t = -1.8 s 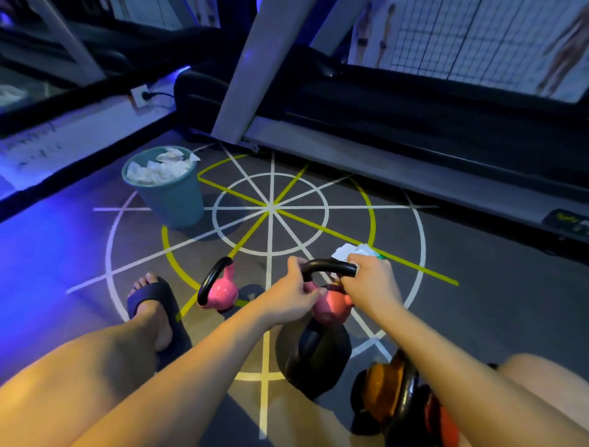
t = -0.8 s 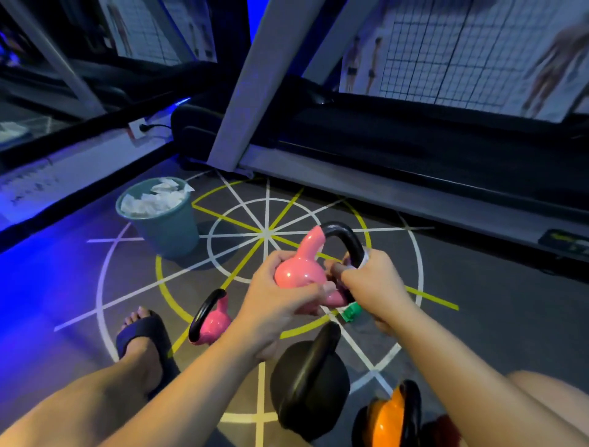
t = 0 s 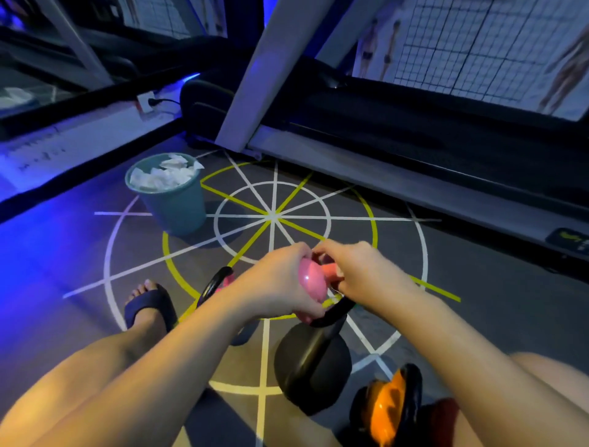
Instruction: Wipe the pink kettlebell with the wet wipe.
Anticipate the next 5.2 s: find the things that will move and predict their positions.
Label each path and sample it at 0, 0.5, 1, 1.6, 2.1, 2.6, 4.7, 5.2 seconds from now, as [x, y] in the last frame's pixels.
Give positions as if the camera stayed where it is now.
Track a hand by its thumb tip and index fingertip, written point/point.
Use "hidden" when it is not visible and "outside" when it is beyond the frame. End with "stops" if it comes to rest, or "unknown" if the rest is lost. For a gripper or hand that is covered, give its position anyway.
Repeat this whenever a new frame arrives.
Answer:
small pink kettlebell with black handle: [319, 284] [312, 274] [310, 271] [305, 275] [299, 263] [279, 246] [257, 314] [257, 314]
white wet wipe: [352, 250] [337, 261] [320, 256] [322, 264] [325, 249] [312, 244] [259, 299] [345, 289]
left hand: [325, 315]/[321, 265] [314, 306]/[309, 256] [315, 300]/[308, 254] [307, 304]/[303, 250] [309, 289]/[298, 240] [299, 271]/[272, 228] [233, 261]/[241, 244] [333, 287]/[332, 287]
right hand: [333, 276]/[311, 253] [340, 260]/[325, 244] [318, 269]/[306, 251] [322, 281]/[312, 269] [329, 260]/[318, 245] [308, 242]/[302, 239] [252, 287]/[260, 294] [341, 273]/[350, 270]

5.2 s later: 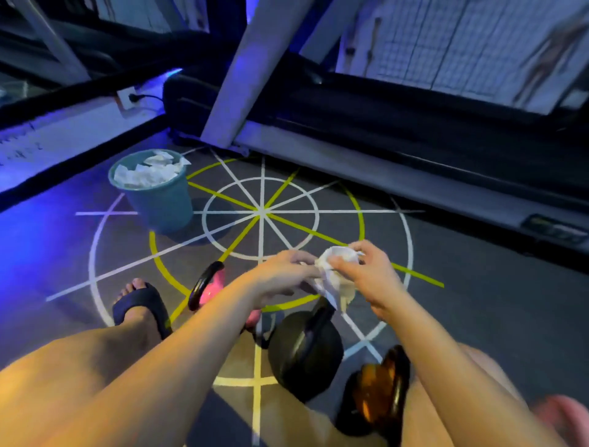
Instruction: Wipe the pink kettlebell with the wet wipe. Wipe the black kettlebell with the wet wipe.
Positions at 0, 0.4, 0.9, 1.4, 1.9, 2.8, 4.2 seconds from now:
white wet wipe: [336, 275] [335, 276] [341, 294] [360, 306] [338, 305] [327, 289] [319, 285]
large black kettlebell: [306, 352] [306, 352] [306, 352] [306, 352] [314, 352] stops
left hand: [324, 273]/[324, 274] [333, 281]/[337, 287] [339, 283]/[335, 280] [327, 288]/[310, 298] [334, 316]/[320, 321] [332, 317]/[319, 317] [334, 316]/[323, 316]
right hand: [332, 260]/[340, 256] [337, 299]/[329, 284] [340, 301]/[339, 275] [372, 302]/[362, 292] [338, 308]/[332, 314] [334, 292]/[323, 291] [328, 282]/[322, 290]

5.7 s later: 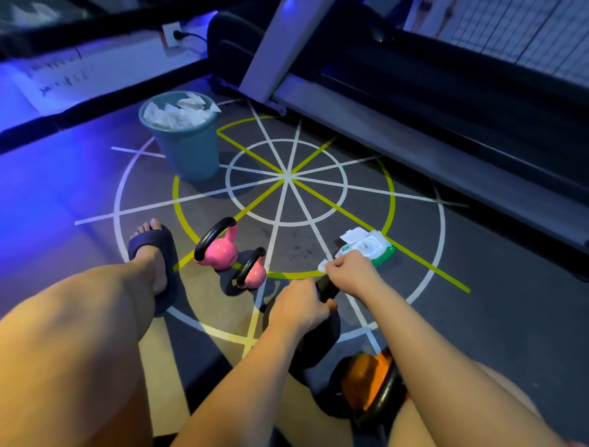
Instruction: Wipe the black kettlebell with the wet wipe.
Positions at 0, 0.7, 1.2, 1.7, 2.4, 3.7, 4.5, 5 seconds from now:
white wet wipe: [324, 266] [341, 271] [327, 276] [316, 283] [300, 296] [314, 283] [293, 303] [288, 306]
large black kettlebell: [315, 327] [310, 329] [310, 331] [309, 341] [306, 341] [301, 338] stops
left hand: [331, 302]/[319, 295] [328, 306]/[316, 304] [320, 313]/[311, 293] [300, 336]/[293, 320] [299, 347]/[295, 317] [288, 350]/[293, 335] [260, 352]/[276, 336] [266, 313]/[278, 310]
right hand: [335, 265]/[330, 273] [347, 281]/[334, 276] [343, 285]/[326, 270] [323, 296]/[320, 283] [308, 295]/[305, 285] [319, 285]/[316, 280] [299, 296]/[296, 292] [293, 294]/[293, 292]

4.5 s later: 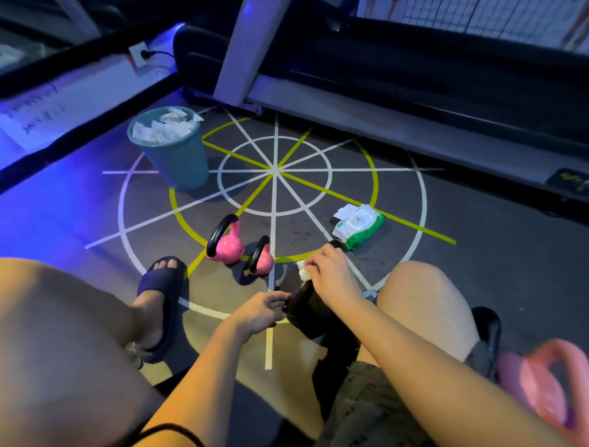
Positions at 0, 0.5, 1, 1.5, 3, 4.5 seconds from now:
white wet wipe: [305, 270] [301, 273] [294, 295] [304, 299] [279, 287] [268, 295]
large black kettlebell: [317, 302] [314, 301] [319, 301] [317, 298] [311, 288] [304, 290]
left hand: [284, 318]/[295, 302] [283, 283]/[292, 279] [294, 298]/[303, 282] [298, 308]/[292, 289] [290, 299]/[288, 270] [271, 297]/[277, 288]
right hand: [309, 262]/[306, 261] [303, 262]/[303, 261] [293, 294]/[293, 289] [310, 256]/[310, 245] [291, 277]/[305, 255] [304, 264]/[312, 249]

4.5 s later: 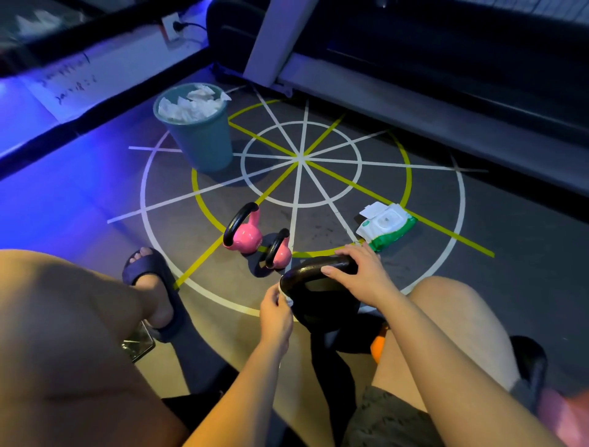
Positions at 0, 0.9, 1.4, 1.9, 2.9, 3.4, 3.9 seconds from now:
white wet wipe: [283, 294] [285, 294] [281, 278] [301, 269] [322, 261] [382, 257] hidden
large black kettlebell: [322, 295] [322, 295] [324, 296] [329, 303] [327, 298] [337, 295] [337, 295]
left hand: [286, 296]/[294, 288] [288, 297]/[287, 288] [278, 282]/[285, 272] [293, 268]/[290, 257] [303, 286]/[295, 263] [329, 268]/[320, 255] [325, 269]/[320, 261]
right hand: [325, 268]/[335, 251] [324, 268]/[334, 252] [323, 267]/[335, 251] [307, 276]/[310, 248] [332, 264]/[319, 252] [384, 259]/[385, 259] [378, 288]/[377, 287]

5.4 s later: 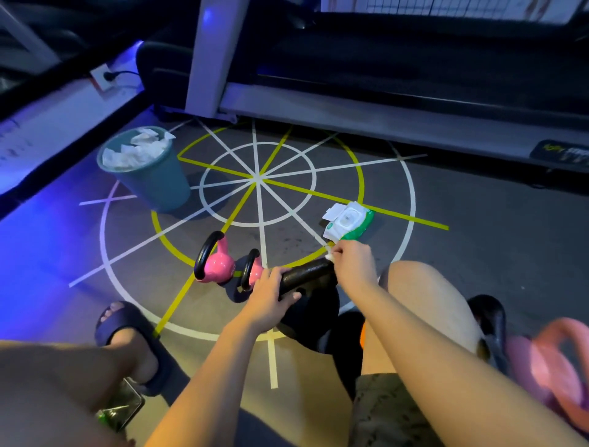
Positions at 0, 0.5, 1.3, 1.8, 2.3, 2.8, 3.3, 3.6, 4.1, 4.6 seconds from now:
white wet wipe: [330, 253] [265, 288] [272, 275] [281, 272] [302, 281] [288, 300] [278, 305] [281, 307] [286, 298] [287, 297]
large black kettlebell: [308, 302] [307, 300] [301, 316] [301, 316] [301, 316] [305, 296] stops
left hand: [298, 293]/[290, 270] [262, 324]/[258, 292] [264, 261]/[268, 276] [274, 264]/[277, 267] [247, 256]/[252, 267] [265, 301]/[264, 288] stops
right hand: [341, 254]/[331, 254] [268, 287]/[263, 284] [277, 274]/[281, 273] [299, 278]/[290, 281] [302, 283]/[303, 283] [292, 303]/[291, 309] [281, 304]/[278, 293] [286, 306]/[278, 305] [283, 299]/[278, 291] [285, 307]/[282, 300]

